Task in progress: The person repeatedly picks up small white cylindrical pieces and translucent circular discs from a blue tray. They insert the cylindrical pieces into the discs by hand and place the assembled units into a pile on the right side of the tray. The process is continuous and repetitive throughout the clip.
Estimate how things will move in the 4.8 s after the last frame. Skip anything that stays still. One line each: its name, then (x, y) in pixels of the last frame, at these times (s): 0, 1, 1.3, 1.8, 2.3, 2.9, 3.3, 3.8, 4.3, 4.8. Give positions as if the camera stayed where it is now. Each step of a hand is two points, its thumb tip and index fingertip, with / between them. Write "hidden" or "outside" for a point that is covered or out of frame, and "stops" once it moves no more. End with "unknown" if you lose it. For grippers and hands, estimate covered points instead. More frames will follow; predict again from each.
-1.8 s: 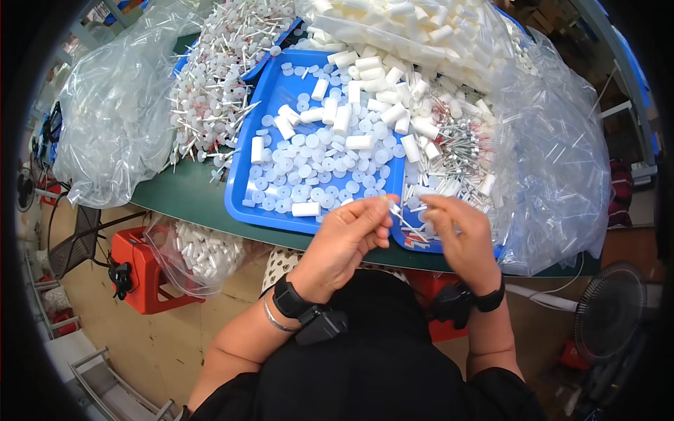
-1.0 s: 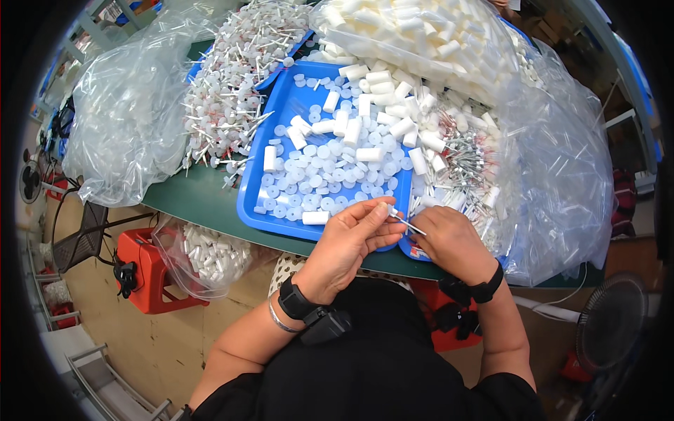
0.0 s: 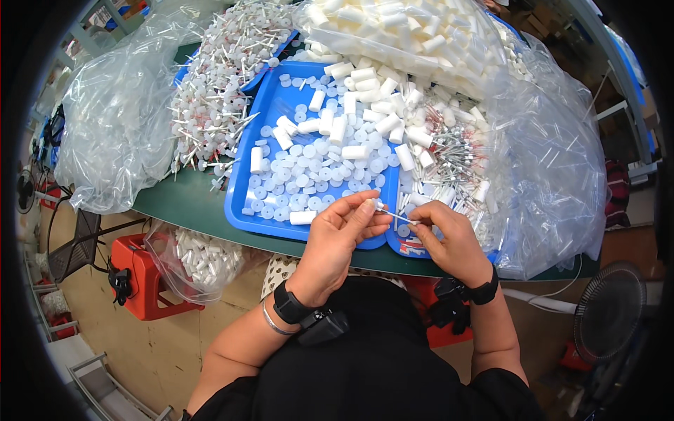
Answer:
white pin with translucent disc: (390, 213) (359, 175) hidden hidden hidden hidden hidden hidden hidden hidden
translucent plastic disc: hidden hidden hidden hidden (343, 174) (393, 218) (395, 225) (390, 219) (395, 222) (401, 225)
white pin with red wire: hidden hidden hidden hidden hidden (469, 211) (447, 224) (425, 228) (409, 230) (408, 226)
left hand: (369, 202)/(377, 194) (337, 170)/(350, 164) (251, 109)/(263, 105) (339, 209)/(346, 195) (344, 181)/(341, 174) (380, 212)/(398, 218) (378, 214)/(401, 226) (376, 209)/(390, 224) (385, 215)/(401, 226) (392, 226)/(407, 226)
right hand: (417, 226)/(417, 216) (402, 225)/(415, 187) (466, 207)/(468, 194) (459, 222)/(461, 222) (460, 218)/(461, 220) (461, 216)/(462, 205) (439, 228)/(440, 216) (431, 235)/(433, 226) (423, 238)/(421, 231) (417, 236)/(417, 233)

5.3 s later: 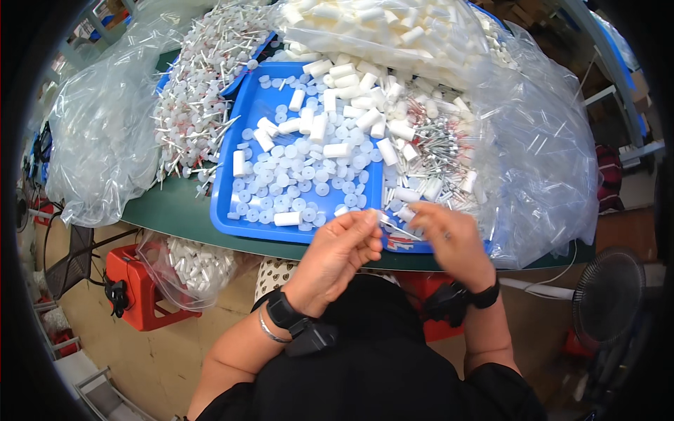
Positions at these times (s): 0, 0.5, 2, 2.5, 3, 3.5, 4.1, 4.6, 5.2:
translucent plastic disc: (378, 216) (364, 209) (360, 201) (372, 206) hidden hidden hidden hidden hidden
white pin with red wire: (394, 225) (383, 217) (380, 210) (383, 214) hidden hidden hidden hidden hidden
white pin with red wire: hidden hidden hidden hidden hidden hidden (452, 199) (416, 204) (424, 197)
left hand: (366, 215)/(377, 221) (358, 207)/(368, 202) (353, 202)/(362, 194) (359, 208)/(369, 196) (317, 187)/(321, 170) (336, 205)/(343, 190) (345, 194)/(350, 177) (346, 199)/(369, 206) (360, 208)/(373, 213)
right hand: (420, 224)/(418, 218) (442, 206)/(446, 207) (415, 223)/(420, 219) (396, 216)/(388, 222) (448, 223)/(446, 217) (450, 219)/(448, 218) (449, 200)/(445, 193) (412, 206)/(409, 203) (422, 195)/(416, 196)

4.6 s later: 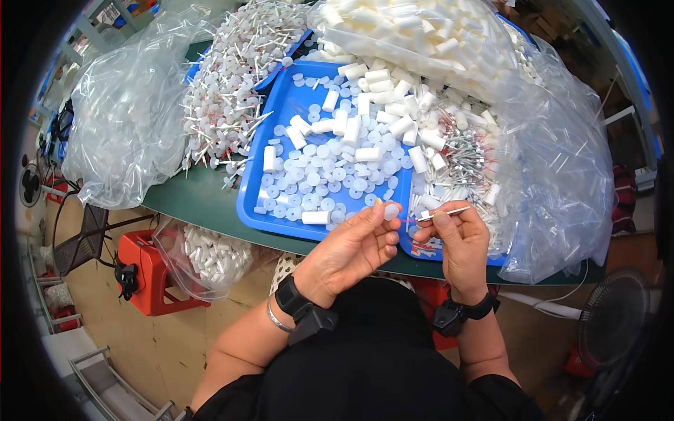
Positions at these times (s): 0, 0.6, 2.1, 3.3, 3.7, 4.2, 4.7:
translucent plastic disc: (392, 212) (400, 218) (379, 205) (402, 214) (289, 109) hidden hidden
white pin with red wire: (442, 213) (450, 206) (399, 219) (412, 220) hidden hidden hidden
left hand: (376, 202)/(397, 211) (388, 212)/(400, 218) (368, 200)/(379, 205) (393, 216)/(404, 210) (277, 123)/(296, 123) (357, 193)/(362, 168) (349, 193)/(354, 172)
right hand: (438, 214)/(436, 211) (449, 204)/(443, 204) (460, 221)/(458, 217) (423, 229)/(418, 229) (458, 207)/(455, 192) (478, 193)/(469, 181) (480, 192)/(476, 165)

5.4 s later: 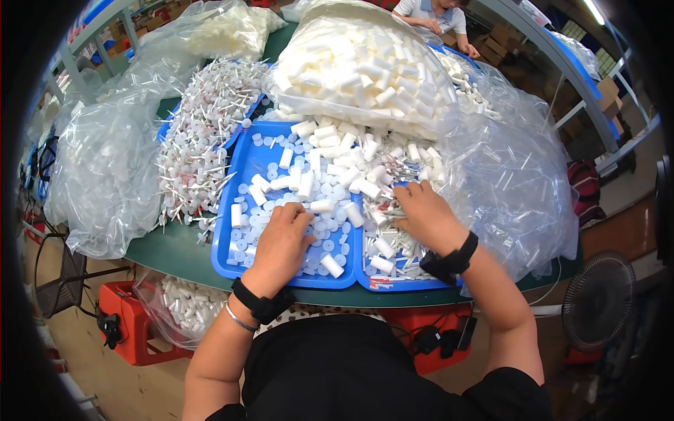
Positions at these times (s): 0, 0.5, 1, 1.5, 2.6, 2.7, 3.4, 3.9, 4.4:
translucent plastic disc: hidden hidden hidden (315, 225) (355, 260) (352, 259) (365, 269) (357, 268) (346, 261)
white pin with red wire: hidden hidden hidden hidden (378, 259) (376, 260) (373, 274) (375, 281) (363, 274)
left hand: (309, 240)/(312, 219) (310, 236)/(313, 216) (310, 230)/(309, 222) (312, 231)/(308, 229) (342, 255)/(357, 252) (339, 253)/(354, 251) (355, 269)/(368, 263) (349, 267)/(358, 262) (337, 255)/(348, 255)
right hand: (399, 226)/(400, 196) (401, 180)/(403, 169) (422, 206)/(412, 188) (414, 201)/(410, 197) (396, 262)/(396, 254) (393, 266)/(393, 259) (379, 280)/(381, 276) (374, 288)/(372, 286) (437, 264)/(438, 262)

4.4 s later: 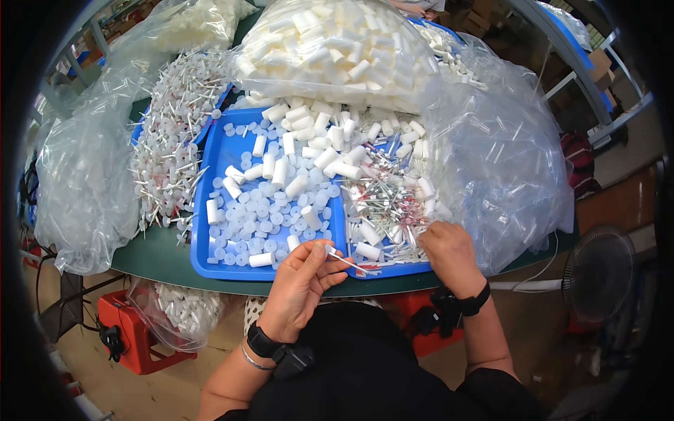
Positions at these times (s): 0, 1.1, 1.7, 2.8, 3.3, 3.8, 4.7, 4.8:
white pin with red wire: (348, 262) (340, 250) (352, 257) (342, 255) (341, 256) hidden hidden hidden
translucent plastic disc: hidden hidden hidden hidden hidden hidden (295, 210) (313, 237)
white pin with red wire: hidden hidden hidden hidden hidden hidden (373, 236) (356, 248)
left hand: (318, 245)/(330, 243) (313, 243)/(323, 237) (330, 253)/(340, 245) (328, 253)/(339, 246) (329, 254)/(337, 245) (154, 157)/(165, 153) (294, 218)/(294, 210) (303, 231)/(319, 230)
right hand: (428, 244)/(429, 242) (368, 263)/(372, 256) (359, 265)/(361, 261) (346, 267)/(349, 262) (345, 266)/(342, 266) (426, 217)/(427, 206) (387, 243)/(382, 232) (370, 257)/(366, 246)

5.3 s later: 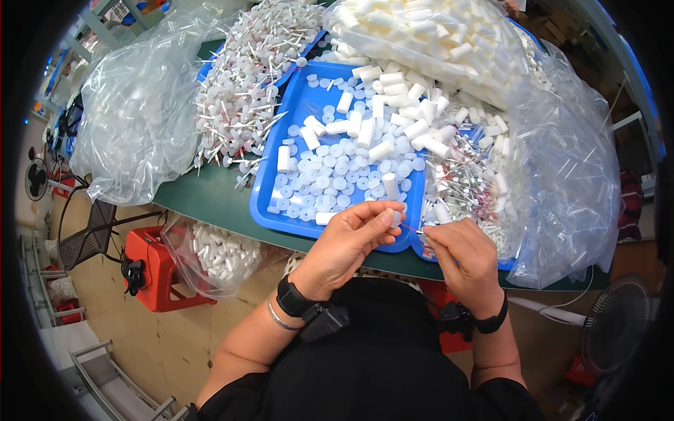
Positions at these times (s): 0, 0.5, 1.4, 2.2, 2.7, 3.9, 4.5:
translucent plastic disc: (396, 218) (408, 228) (390, 213) (393, 209) (401, 216) hidden hidden
left hand: (389, 213)/(401, 208) (398, 224)/(411, 223) (382, 205)/(397, 207) (385, 205)/(400, 203) (394, 212)/(407, 209) (374, 201)/(381, 181) (394, 205)/(400, 199)
right hand: (434, 243)/(432, 230) (426, 246)/(425, 232) (500, 241)/(499, 234) (499, 234)/(502, 228) (448, 245)/(452, 241) (464, 196)/(468, 194) (469, 220)/(463, 208)

